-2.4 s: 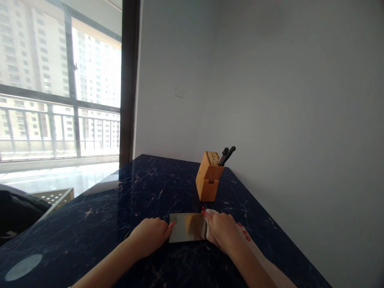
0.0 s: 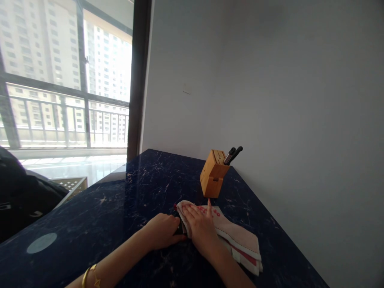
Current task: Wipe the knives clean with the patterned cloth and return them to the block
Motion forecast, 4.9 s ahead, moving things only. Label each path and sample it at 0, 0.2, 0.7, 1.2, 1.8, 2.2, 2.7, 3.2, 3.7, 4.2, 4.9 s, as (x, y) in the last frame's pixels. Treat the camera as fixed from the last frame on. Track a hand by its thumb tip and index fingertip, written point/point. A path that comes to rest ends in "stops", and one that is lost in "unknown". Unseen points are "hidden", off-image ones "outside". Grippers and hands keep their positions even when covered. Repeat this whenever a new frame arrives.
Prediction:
steel cleaver with black handle: (181, 227) (179, 228) (184, 211) (185, 208) (187, 210) stops
right hand: (187, 218)/(181, 206) (184, 222)/(178, 213) (191, 222)/(182, 219) (189, 233)/(184, 223) (190, 227)/(182, 225) (190, 227)/(182, 224) (191, 227)/(183, 226) (191, 225)/(183, 223) (190, 224)/(182, 220) (189, 223)/(180, 213) (188, 228)/(180, 221)

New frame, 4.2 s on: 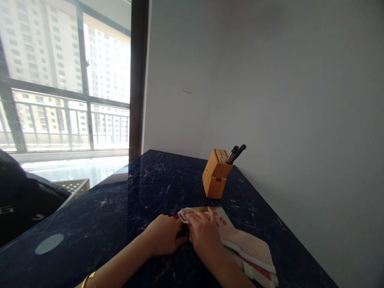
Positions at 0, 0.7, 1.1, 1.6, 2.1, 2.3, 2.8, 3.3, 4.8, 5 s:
steel cleaver with black handle: (192, 210) (191, 210) (191, 209) (194, 220) (178, 196) (177, 169) (153, 187) (165, 196) hidden (175, 202)
pink and white patterned cloth: (239, 241) (242, 244) (244, 245) (273, 247) (279, 248) (278, 246) (278, 246) (278, 246) (259, 241) (250, 237)
left hand: (187, 237)/(180, 229) (186, 236)/(179, 229) (188, 236)/(179, 229) (186, 238)/(177, 230) (165, 205)/(154, 215) (167, 189)/(162, 203) (178, 197)/(188, 199) (184, 198)/(191, 197) unknown
right hand: (191, 226)/(182, 215) (191, 231)/(182, 224) (195, 233)/(188, 218) (228, 223)/(221, 210) (231, 212)/(224, 200) (213, 217)/(202, 212) (216, 202)/(199, 213) (218, 200)/(212, 206) (215, 211)/(211, 207) (203, 218)/(197, 213)

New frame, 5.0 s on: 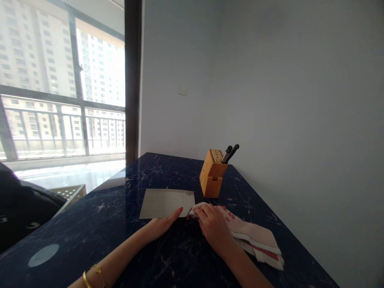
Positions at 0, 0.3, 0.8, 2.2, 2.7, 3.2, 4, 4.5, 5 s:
pink and white patterned cloth: (245, 232) (245, 231) (253, 235) (250, 229) (255, 231) (239, 224) (241, 224) (255, 228) (255, 225)
right hand: (200, 217)/(194, 213) (204, 215)/(196, 211) (214, 213)/(205, 206) (207, 216)/(206, 203) (211, 213)/(212, 201) (195, 224)/(195, 205) (197, 217)/(199, 201) (210, 210)/(212, 198) (205, 217)/(201, 203)

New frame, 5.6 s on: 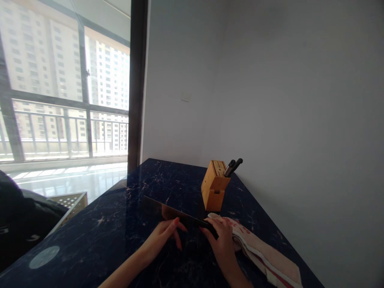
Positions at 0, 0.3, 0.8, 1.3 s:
steel cleaver with black handle: (173, 214) (159, 208) (169, 232) (159, 237)
left hand: (178, 217)/(189, 229) (183, 227)/(190, 216) (176, 218)/(170, 222) (166, 216)/(161, 225)
right hand: (203, 228)/(203, 221) (202, 229)/(203, 223) (206, 226)/(205, 219) (215, 231)/(211, 223)

